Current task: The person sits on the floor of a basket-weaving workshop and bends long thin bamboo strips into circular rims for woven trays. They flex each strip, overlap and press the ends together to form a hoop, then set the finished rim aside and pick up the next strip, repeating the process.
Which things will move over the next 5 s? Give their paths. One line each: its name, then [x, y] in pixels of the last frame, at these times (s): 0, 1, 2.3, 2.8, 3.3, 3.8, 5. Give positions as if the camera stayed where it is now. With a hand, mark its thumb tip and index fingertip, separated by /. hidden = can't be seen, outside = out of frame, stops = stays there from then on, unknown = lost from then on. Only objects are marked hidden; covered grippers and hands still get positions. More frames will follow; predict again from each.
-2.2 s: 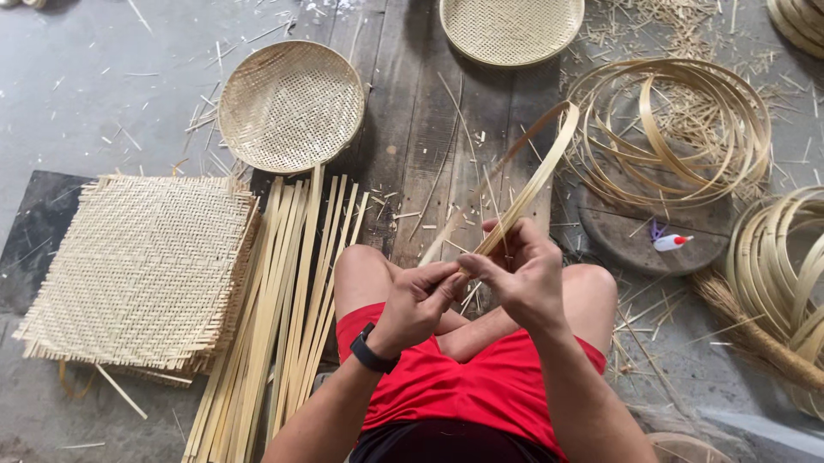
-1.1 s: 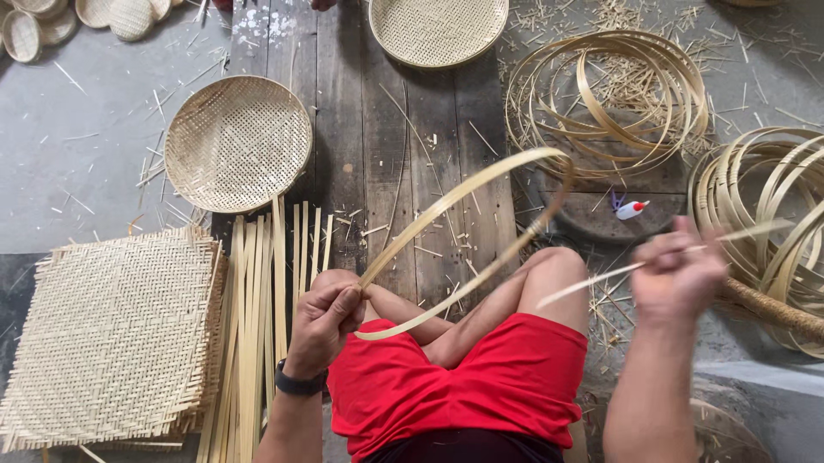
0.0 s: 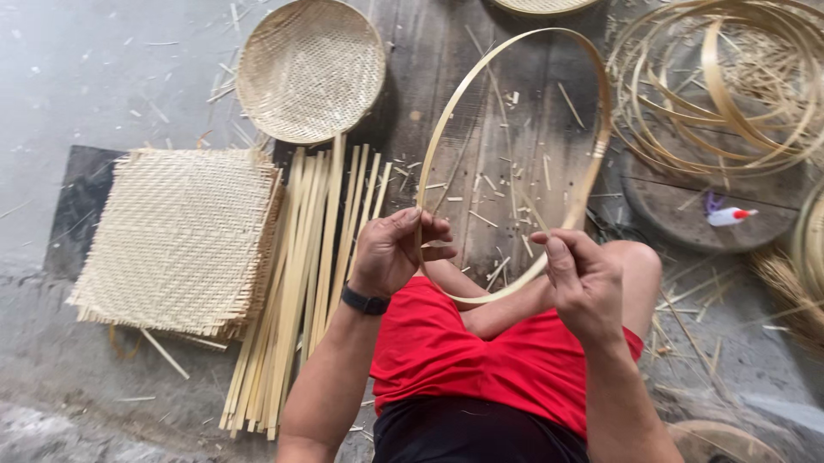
bamboo hoop: [512, 165] [521, 198] [507, 183] [520, 182] [534, 221] [504, 214] [494, 206]
thin bamboo binding strip: [530, 212] [478, 252] [492, 252] [486, 265] [461, 234] [433, 199] [446, 229]
left hand: [410, 213]/[428, 223] [474, 276]/[487, 270] [462, 265]/[473, 263] [463, 262]/[474, 267] [479, 282]/[487, 283] [491, 273]/[495, 270] [470, 270]/[474, 267]
right hand: [550, 244]/[537, 237] [490, 263]/[486, 251] [502, 263]/[500, 258] [504, 275]/[503, 276] [486, 252]/[487, 252] [502, 259]/[514, 244] [484, 274]/[490, 259]

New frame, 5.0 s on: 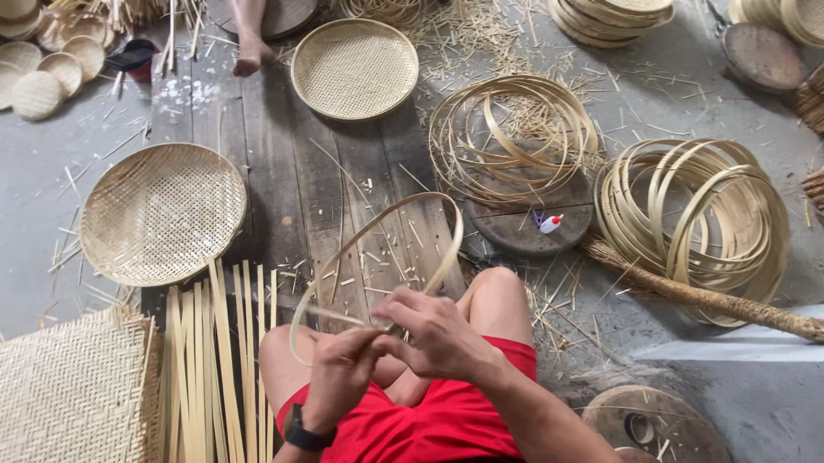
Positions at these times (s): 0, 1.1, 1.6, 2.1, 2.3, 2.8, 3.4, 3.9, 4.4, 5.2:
bamboo hoop: [379, 277] [384, 269] [490, 301] [386, 267] [392, 242] [392, 256] [388, 291] [246, 300] [407, 378] [246, 371]
thin bamboo binding strip: [337, 315] [334, 318] [365, 339] [381, 339] [387, 338] hidden hidden hidden hidden hidden
left hand: [379, 342]/[381, 338] [382, 342]/[389, 336] [425, 368]/[426, 381] [388, 336]/[390, 335] [371, 338]/[380, 340] [374, 345]/[382, 337] [337, 351]/[329, 334] [332, 349]/[328, 344] [378, 335]/[374, 325] [380, 297]/[386, 292]
right hand: [385, 342]/[385, 326] [379, 348]/[379, 333] [395, 331]/[396, 341] [386, 350]/[386, 344] [402, 333]/[402, 339] [379, 335]/[376, 335] [328, 335]/[317, 339] [332, 352]/[333, 351] [365, 325]/[368, 320] [387, 313]/[386, 308]

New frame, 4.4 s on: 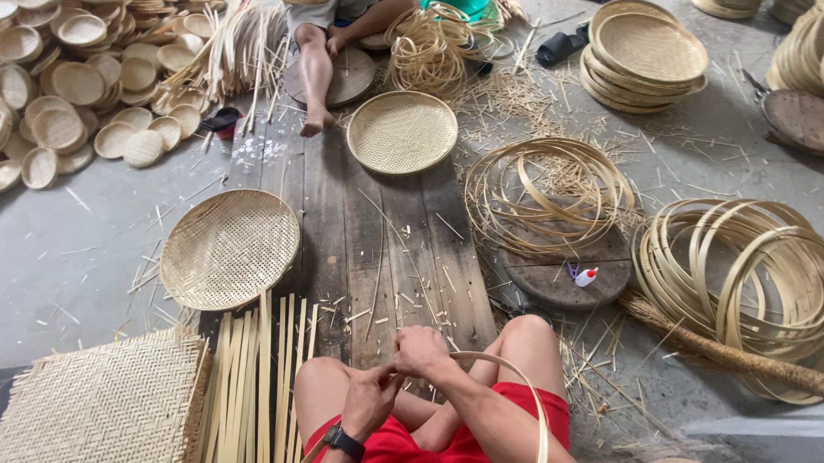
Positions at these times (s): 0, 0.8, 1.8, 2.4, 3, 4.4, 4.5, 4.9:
bamboo hoop: [431, 418] [282, 388] [291, 360] [304, 346] [461, 240] [431, 271] [457, 259] [536, 359]
thin bamboo binding strip: hidden hidden [428, 356] [444, 345] hidden hidden hidden hidden
left hand: [406, 370]/[402, 360] [410, 330]/[416, 326] [415, 330]/[433, 347] [426, 342]/[440, 370] [366, 338]/[366, 340] [339, 326]/[339, 315] [395, 334]/[401, 321] [390, 338]/[404, 363]
right hand: [394, 359]/[397, 355] [416, 348]/[415, 342] [431, 336]/[421, 336] [429, 321]/[431, 327] [385, 312]/[388, 323] [522, 286]/[506, 299] [474, 302]/[462, 306] [422, 324]/[465, 285]

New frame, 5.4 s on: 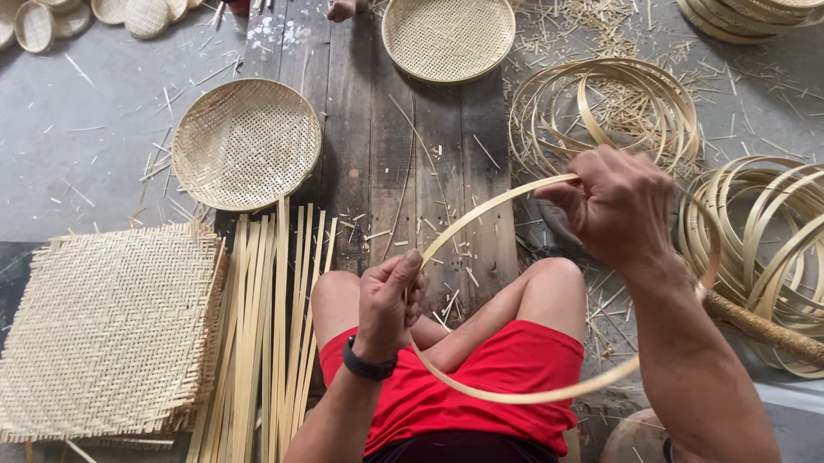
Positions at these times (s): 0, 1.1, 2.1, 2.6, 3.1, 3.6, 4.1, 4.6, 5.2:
bamboo hoop: [560, 286] [619, 129] hidden hidden hidden hidden hidden hidden hidden
long flat bamboo strip: hidden hidden hidden hidden hidden [237, 309] [245, 307] [267, 314] [345, 287]
left hand: [414, 255]/[423, 284] [308, 330]/[269, 315] [284, 366]/[288, 368] [256, 360]/[239, 360] [257, 384]/[247, 388] [244, 383]/[227, 382] [256, 381]/[245, 377] [288, 376]/[280, 363] [297, 373]/[294, 364]
right hand: [524, 204]/[568, 204] [684, 188]/[666, 197] [491, 260]/[487, 262] [437, 304]/[431, 308] [434, 297]/[429, 303] [433, 301]/[430, 304] [430, 304]/[429, 307] [378, 340]/[373, 335] [365, 371]/[362, 373]

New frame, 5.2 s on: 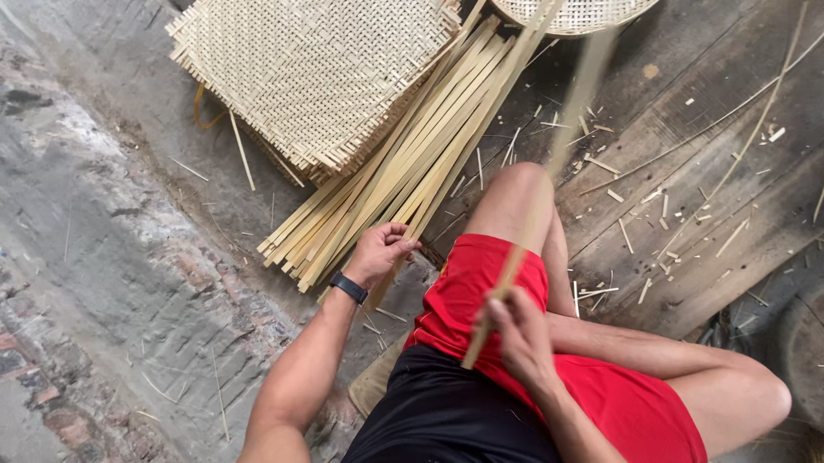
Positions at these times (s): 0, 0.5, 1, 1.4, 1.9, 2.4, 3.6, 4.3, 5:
long flat bamboo strip: [538, 206] [693, 260] [696, 244] [640, 183] outside outside [760, 181] [768, 156] [793, 165]
long flat bamboo strip: [461, 148] [441, 145] [433, 152] [424, 172] [525, 309] [467, 294] [518, 262] [512, 265] [507, 267]
long thin bamboo sliver: [757, 131] [757, 131] [757, 131] [757, 131] [757, 131] [757, 131] [757, 131] [774, 188] [777, 190]
left hand: [424, 231]/[423, 217] [366, 214]/[362, 209] [376, 231]/[379, 227] [363, 250]/[364, 259] [380, 287]/[375, 275] [646, 331]/[648, 329] [617, 224]/[616, 240] [585, 222]/[585, 236] [611, 223]/[609, 240]
right hand: [488, 294]/[481, 290] [617, 315]/[610, 310] [605, 318]/[594, 311] [575, 305]/[563, 298] [705, 336]/[690, 328] [748, 376]/[749, 369] [705, 246]/[704, 250] [686, 228]/[679, 225] [695, 266]/[710, 249]

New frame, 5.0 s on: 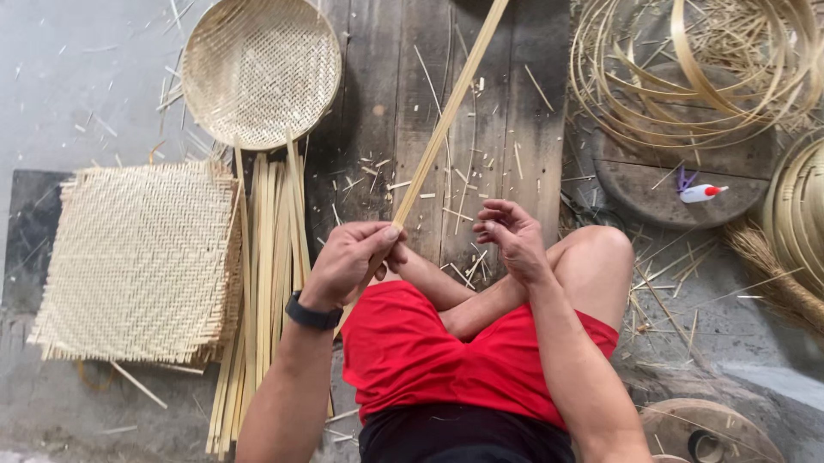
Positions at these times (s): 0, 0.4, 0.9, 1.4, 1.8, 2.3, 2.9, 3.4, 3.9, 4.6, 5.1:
long flat bamboo strip: [447, 116] [461, 112] [454, 78] [455, 95] [599, 131] [612, 140] [606, 133] [622, 152] [643, 165] [671, 193] [717, 294]
long flat bamboo strip: [348, 315] [342, 311] [335, 305] [345, 324] [293, 395] [299, 403] [308, 401] [305, 404] [307, 396] [289, 368] [312, 391]
thin bamboo binding strip: [440, 116] [435, 164] [444, 171] [436, 283] [453, 287] [446, 270] [444, 266] [446, 268] [446, 265] [446, 223] [526, 253]
left hand: [389, 229]/[404, 238] [389, 247]/[401, 254] [378, 211]/[397, 219] [400, 230]/[416, 240] [440, 270]/[452, 275] [449, 274]/[457, 286] [451, 280]/[464, 285] [457, 285]/[462, 300] [460, 293]/[463, 305] [462, 287]/[466, 283] [485, 345]/[480, 357]
right hand: [477, 208]/[473, 190] [417, 235]/[436, 238] [491, 231]/[481, 218] [464, 276]/[460, 265] [467, 269]/[466, 268] [474, 278]/[474, 280] [473, 285]/[474, 290] [478, 291]/[479, 298] [475, 280]/[473, 280] [466, 273]/[466, 272] [469, 259]/[466, 266]

